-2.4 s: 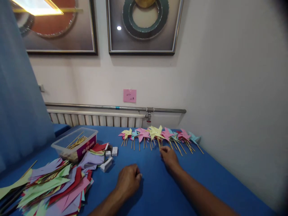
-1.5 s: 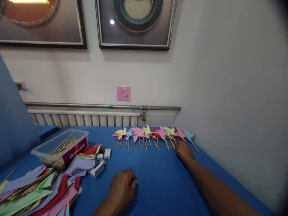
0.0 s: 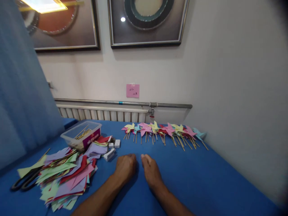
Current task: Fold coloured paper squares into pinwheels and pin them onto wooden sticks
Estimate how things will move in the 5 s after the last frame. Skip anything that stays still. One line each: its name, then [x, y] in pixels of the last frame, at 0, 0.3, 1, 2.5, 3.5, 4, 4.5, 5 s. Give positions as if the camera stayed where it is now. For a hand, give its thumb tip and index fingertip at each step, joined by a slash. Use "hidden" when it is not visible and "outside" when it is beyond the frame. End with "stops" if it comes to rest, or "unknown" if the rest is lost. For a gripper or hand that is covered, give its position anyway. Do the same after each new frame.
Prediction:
left hand: [134, 160]/[134, 162] [134, 161]/[135, 163] outside/[53, 208] [81, 164]/[84, 160] [75, 165]/[78, 166] [78, 169]/[81, 171] [73, 177]/[84, 167] [75, 177]/[80, 172]
right hand: [141, 154]/[143, 164] [141, 154]/[143, 165] [136, 157]/[141, 167] stops

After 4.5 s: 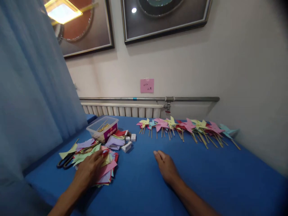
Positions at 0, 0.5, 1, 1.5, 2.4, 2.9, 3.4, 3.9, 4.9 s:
yellow paper square: [106, 161] [106, 158] [103, 159] [104, 157] [109, 144] [155, 142] [165, 145] [158, 150] [158, 152]
left hand: [98, 163]/[106, 156] [99, 163]/[103, 159] [98, 161]/[100, 162] [99, 157]/[97, 160] [100, 138]/[98, 140] [152, 141]/[155, 144] [156, 149]/[159, 147] [154, 143]/[151, 145] [152, 143]/[150, 144]
right hand: [153, 150]/[158, 160] [153, 151]/[159, 161] [153, 151]/[159, 160] [153, 150]/[159, 160] [153, 151]/[158, 161] [166, 141]/[155, 145] [166, 142]/[162, 141] [161, 143]/[156, 143] [157, 147]/[154, 146]

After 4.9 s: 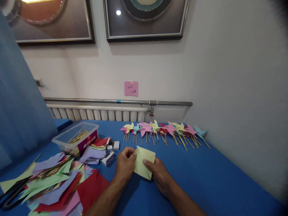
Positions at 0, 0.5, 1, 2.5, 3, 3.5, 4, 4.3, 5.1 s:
yellow paper square: [144, 162] [145, 162] [147, 162] [145, 159] [143, 161] [143, 162] [149, 159] stops
left hand: [138, 152]/[135, 154] [139, 154]/[138, 155] [138, 159]/[144, 160] [144, 158]/[141, 160] [142, 158]/[139, 160] [142, 159]/[137, 161] [142, 169]/[147, 157] [142, 168]/[147, 164] [142, 166]/[148, 166]

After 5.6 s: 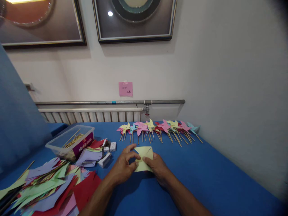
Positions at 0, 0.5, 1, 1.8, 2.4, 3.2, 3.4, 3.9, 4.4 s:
left hand: [135, 164]/[141, 161] [136, 166]/[143, 164] [136, 168]/[143, 167] [138, 159]/[141, 162] [136, 161]/[137, 164] [138, 153]/[136, 158] [138, 154]/[136, 158] [136, 154]/[135, 155] [140, 159]/[135, 162]

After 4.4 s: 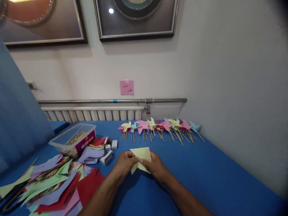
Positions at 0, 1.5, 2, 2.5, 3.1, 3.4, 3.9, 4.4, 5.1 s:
yellow paper square: [141, 159] [137, 151] [137, 151] [144, 159] [140, 162] [143, 162] [144, 164] [143, 164] [141, 163]
left hand: [140, 157]/[136, 160] [136, 151]/[135, 158] [137, 151]/[136, 158] [142, 157]/[139, 163] [143, 159]/[139, 163] stops
right hand: [139, 159]/[137, 154] [137, 157]/[140, 159] [136, 156]/[139, 161] [145, 149]/[146, 149] [141, 156]/[141, 159] [141, 157]/[142, 153] [142, 151]/[142, 156] [142, 153]/[140, 155] [140, 159]/[141, 156]

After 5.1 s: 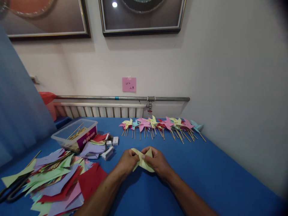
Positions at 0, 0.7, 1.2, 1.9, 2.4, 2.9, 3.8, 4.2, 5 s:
left hand: [144, 157]/[142, 159] [143, 152]/[140, 157] [145, 157]/[141, 159] [145, 156]/[140, 158] [144, 154]/[139, 157] [143, 152]/[137, 156] [143, 153]/[137, 156] [144, 154]/[138, 156] [144, 155]/[141, 156]

